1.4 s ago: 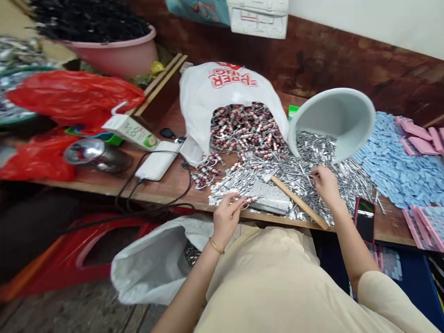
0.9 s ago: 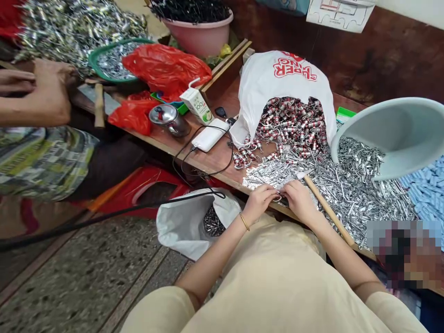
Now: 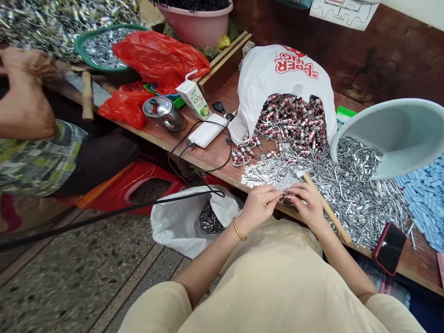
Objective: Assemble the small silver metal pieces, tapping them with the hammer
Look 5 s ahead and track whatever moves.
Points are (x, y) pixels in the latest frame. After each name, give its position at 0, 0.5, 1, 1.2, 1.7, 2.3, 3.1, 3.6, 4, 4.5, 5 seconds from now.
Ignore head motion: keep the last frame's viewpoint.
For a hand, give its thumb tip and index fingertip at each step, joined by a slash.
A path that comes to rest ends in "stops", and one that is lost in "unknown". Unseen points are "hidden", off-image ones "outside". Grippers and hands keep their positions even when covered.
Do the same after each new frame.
red-and-white banded metal piece: (284, 195) (291, 203) (289, 202) (282, 199) (268, 193) stops
small silver metal pin: hidden hidden hidden (346, 180) (327, 185) (271, 188) hidden hidden hidden hidden hidden
left hand: (278, 195)/(288, 195) (284, 206)/(292, 208) (285, 198)/(287, 198) (280, 195)/(280, 196) (269, 192)/(267, 194) (267, 190)/(267, 189) stops
right hand: (290, 195)/(285, 193) (298, 202)/(290, 203) (318, 187)/(315, 187) (350, 179)/(344, 178) (328, 186)/(326, 182) (274, 189)/(271, 191) stops

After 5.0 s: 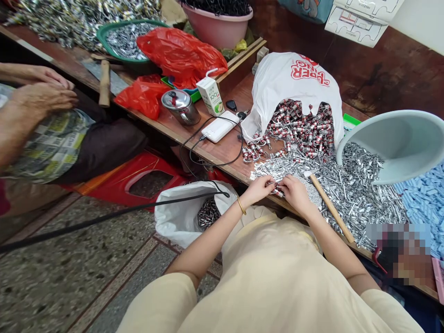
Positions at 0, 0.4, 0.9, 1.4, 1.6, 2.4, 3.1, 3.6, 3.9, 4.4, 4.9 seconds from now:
wooden-handled hammer: (330, 204) (330, 204) (330, 204) (330, 204) (330, 204) (329, 204) (318, 208) (319, 209) (317, 209) (317, 208) (324, 199)
left hand: (273, 186)/(275, 187) (273, 187)/(274, 187) (274, 187)/(274, 187) (275, 186)/(274, 188) (275, 186)/(274, 187) (275, 186)/(274, 188) (273, 186)/(273, 188) (273, 186)/(275, 189) (272, 186)/(275, 191) (274, 186)/(276, 190) (283, 184)/(281, 185)
right hand: (283, 186)/(279, 189) (283, 186)/(279, 189) (283, 186)/(280, 190) (283, 186)/(279, 189) (283, 186)/(279, 189) (325, 198)/(327, 203) (312, 208)/(303, 195) (311, 209)/(301, 196) (312, 209)/(301, 195) (310, 210)/(300, 195) (322, 197)/(318, 191)

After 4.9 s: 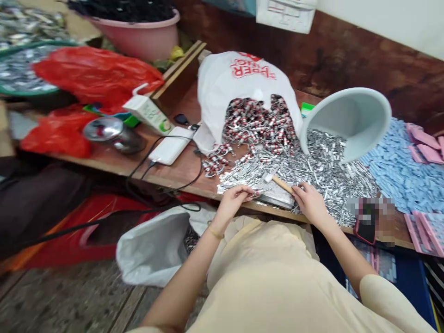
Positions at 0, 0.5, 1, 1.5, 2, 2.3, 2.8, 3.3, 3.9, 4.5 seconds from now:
red-and-white banded metal piece: (253, 193) (262, 190) (265, 189) (264, 191) (261, 194) (261, 194) (260, 193) (266, 199) (276, 202) (268, 197)
small silver metal lever: hidden hidden (314, 168) (295, 179) (264, 190) (265, 192) (266, 191) hidden hidden hidden
left hand: (252, 191)/(252, 193) (256, 191)/(260, 190) (260, 191)/(265, 188) (261, 192)/(262, 192) (260, 194)/(260, 194) (259, 194)/(259, 195) (256, 192)/(261, 190) (260, 202)/(268, 201) (270, 204)/(279, 202) (265, 194)/(266, 195)
right hand: (296, 192)/(293, 187) (319, 168)/(315, 168) (316, 169)/(312, 168) (295, 178)/(294, 179) (267, 188)/(263, 192) (266, 189)/(265, 193) (262, 194)/(261, 188) (271, 201)/(265, 196) (281, 202)/(276, 200) (323, 165)/(322, 166)

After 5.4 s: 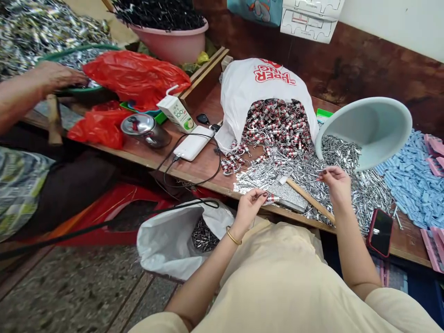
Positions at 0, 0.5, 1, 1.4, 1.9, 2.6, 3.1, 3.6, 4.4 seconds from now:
red-and-white banded metal piece: (271, 197) (269, 198) (266, 200) (262, 198) (261, 197) (262, 196) stops
small silver metal pin: (322, 173) (295, 189) (279, 194) (280, 192) (272, 191) (263, 192) hidden hidden hidden
left hand: (268, 196)/(267, 196) (265, 196)/(263, 197) (262, 199)/(261, 199) (259, 197)/(257, 196) (258, 195)/(257, 195) (261, 195)/(260, 196) stops
right hand: (320, 171)/(321, 170) (296, 189)/(299, 188) (279, 192)/(279, 191) (281, 190)/(279, 191) (271, 191)/(269, 190) (264, 191)/(261, 194) (264, 193)/(262, 197) (268, 192)/(266, 193) (303, 207)/(289, 194)

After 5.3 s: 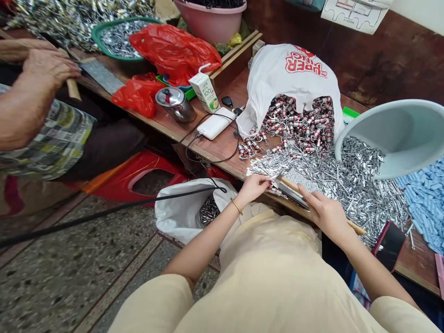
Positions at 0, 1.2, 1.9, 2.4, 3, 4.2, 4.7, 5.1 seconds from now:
wooden-handled hammer: (319, 203) (329, 203) stops
red-and-white banded metal piece: hidden hidden (286, 149) (284, 159) (286, 158) (306, 177) stops
small silver metal lever: hidden hidden (358, 191) (346, 184) (330, 183) (311, 178) stops
right hand: (308, 202)/(296, 186) (322, 194)/(319, 189) (350, 187)/(344, 184) (345, 179)/(345, 184) (331, 184)/(328, 183) (313, 178)/(310, 181) stops

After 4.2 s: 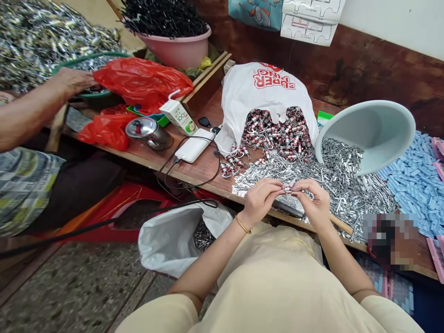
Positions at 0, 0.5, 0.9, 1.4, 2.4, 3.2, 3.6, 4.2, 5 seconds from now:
red-and-white banded metal piece: (288, 190) (287, 191) (288, 193) (283, 183) (279, 194) (286, 201) (284, 202) (286, 204) (283, 206)
left hand: (282, 192)/(284, 194) (283, 193)/(285, 194) (283, 191)/(285, 193) (278, 181)/(280, 181) (272, 191)/(274, 192) (277, 199)/(282, 202) (277, 200)/(281, 204) (280, 203)/(284, 207) (276, 203)/(282, 209)
right hand: (294, 190)/(292, 194) (293, 190)/(291, 194) (293, 190)/(292, 194) (285, 194)/(290, 180) (298, 186)/(295, 172) (286, 204)/(285, 201) (282, 206)/(282, 200) (286, 207)/(284, 203) (287, 208)/(284, 206)

